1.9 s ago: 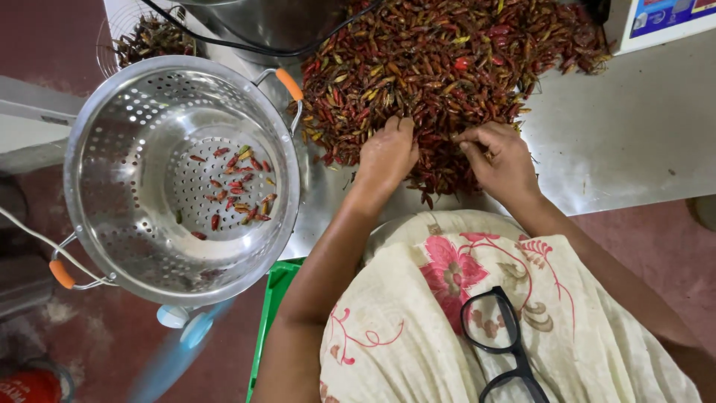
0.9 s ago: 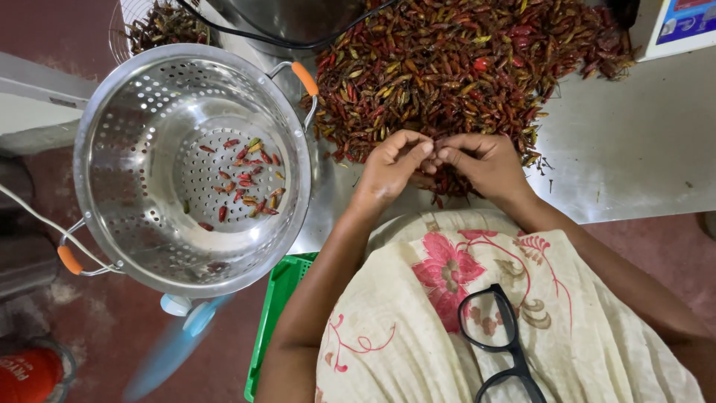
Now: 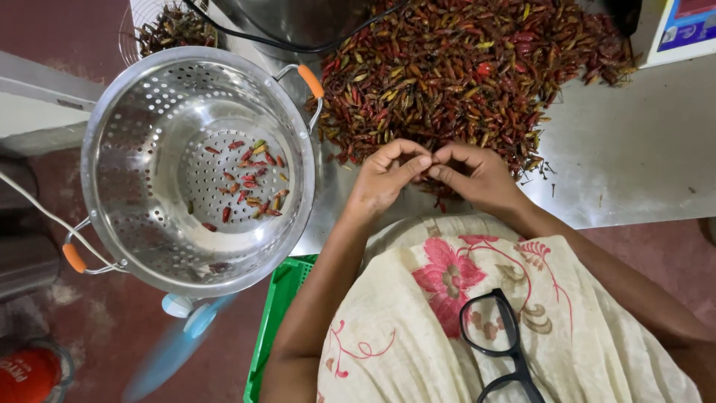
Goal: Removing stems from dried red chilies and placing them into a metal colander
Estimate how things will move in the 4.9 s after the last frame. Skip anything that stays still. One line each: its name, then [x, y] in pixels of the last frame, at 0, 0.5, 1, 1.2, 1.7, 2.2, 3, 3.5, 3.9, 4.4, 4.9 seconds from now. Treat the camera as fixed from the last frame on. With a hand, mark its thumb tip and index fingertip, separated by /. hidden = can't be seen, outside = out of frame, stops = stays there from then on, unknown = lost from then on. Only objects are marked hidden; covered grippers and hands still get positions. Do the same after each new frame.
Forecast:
small dark red chili: [431, 163] [425, 168] [428, 170] [422, 172] [391, 189] [407, 189] hidden hidden hidden hidden hidden
left hand: [429, 159]/[429, 152] [426, 175]/[417, 166] [425, 174]/[425, 167] [422, 179]/[420, 171] [398, 193]/[392, 181] [408, 196]/[405, 186] [282, 176]/[280, 167] [381, 198]/[378, 192] [407, 182]/[408, 169] [406, 170]/[411, 160] [414, 183]/[415, 175]
right hand: [428, 169]/[429, 162] [430, 163]/[428, 160] [435, 164]/[427, 168] [429, 167]/[429, 168] [418, 173]/[416, 177] [415, 184]/[409, 188] [435, 139]/[431, 132] [435, 158]/[436, 144] [424, 164]/[424, 159] [416, 172]/[415, 158] [420, 163]/[413, 167]

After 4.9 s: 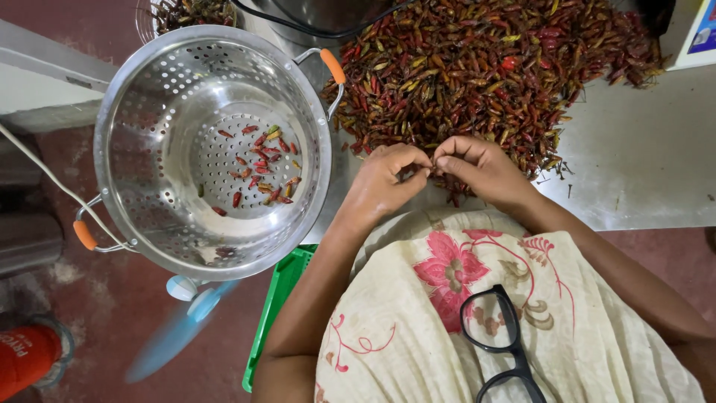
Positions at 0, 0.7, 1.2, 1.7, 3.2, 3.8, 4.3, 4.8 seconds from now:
small reddish-brown chili: hidden hidden hidden hidden [407, 171] [424, 170] [421, 182] hidden
left hand: [432, 175]/[434, 167] [251, 156]/[242, 136] [360, 163]/[372, 141] [386, 174]/[376, 151] [397, 172]/[401, 151] [423, 178]/[424, 164] [418, 187]/[423, 178] [394, 201]/[397, 192]
right hand: [440, 156]/[431, 159] [421, 180]/[411, 172] [437, 173]/[425, 169] [438, 175]/[424, 173] [418, 173]/[413, 171] [429, 173]/[431, 174] [425, 182]/[425, 181] [419, 190]/[420, 191]

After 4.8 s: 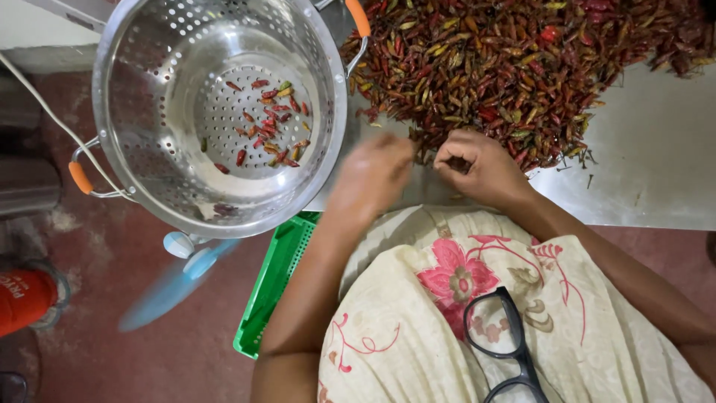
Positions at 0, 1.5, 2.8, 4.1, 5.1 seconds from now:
left hand: [409, 172]/[413, 162] [437, 145]/[438, 135] [446, 145]/[446, 137] [450, 150]/[453, 143] [303, 127]/[304, 109]
right hand: [437, 163]/[437, 164] [452, 145]/[441, 149] [452, 145]/[448, 143] [455, 151]/[453, 142] [445, 156]/[446, 154]

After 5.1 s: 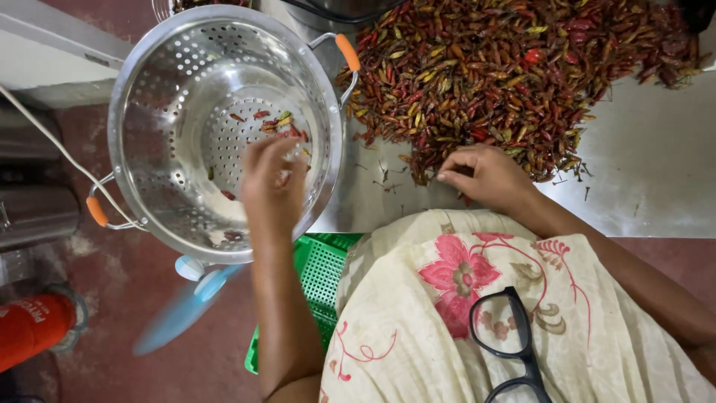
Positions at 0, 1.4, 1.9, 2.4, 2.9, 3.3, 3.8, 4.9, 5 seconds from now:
slender red chili: hidden [420, 163] [439, 163] [438, 163] [437, 163] [437, 165] [426, 163] [421, 164] [420, 163]
left hand: [301, 159]/[301, 143] [420, 176]/[410, 163] [434, 171]/[430, 163] [436, 167]/[435, 162] [438, 168]/[436, 164] [440, 170]/[436, 167] [426, 169]/[423, 166] stops

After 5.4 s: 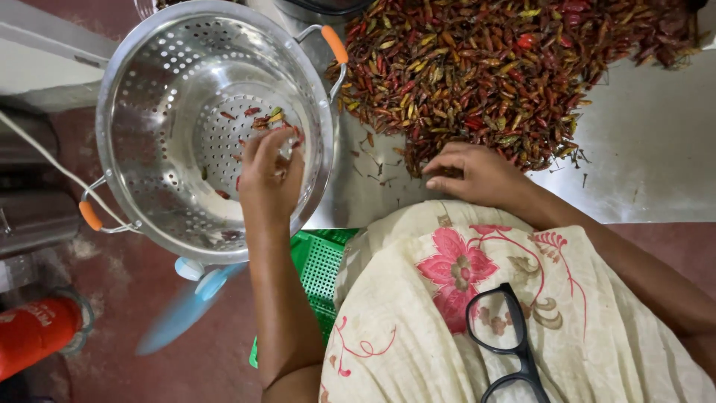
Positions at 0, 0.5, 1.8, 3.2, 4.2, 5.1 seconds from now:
left hand: [294, 152]/[291, 134] [385, 159]/[374, 139] [425, 147]/[426, 137] [369, 170]/[370, 151] [288, 151]/[275, 137] [396, 146]/[381, 126]
right hand: [429, 187]/[428, 172] [438, 174]/[434, 168] [432, 142]/[428, 142] [438, 156]/[435, 150] [439, 160]/[435, 155] [444, 156]/[440, 151]

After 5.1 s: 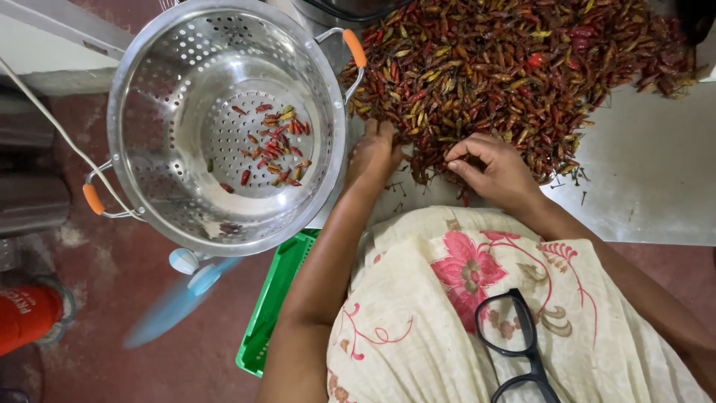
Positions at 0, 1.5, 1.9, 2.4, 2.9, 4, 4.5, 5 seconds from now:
left hand: [401, 151]/[387, 131] [435, 156]/[432, 149] [434, 164]/[434, 159] [433, 167]/[434, 161] [441, 163]/[440, 155] [436, 160]/[436, 150] [269, 138]/[267, 128] [389, 151]/[387, 135]
right hand: [450, 162]/[447, 157] [444, 160]/[436, 150] [450, 152]/[448, 150] [445, 154]/[445, 152] [445, 154]/[446, 152] [450, 146]/[446, 154] [440, 181]/[436, 175] [443, 187]/[435, 179]

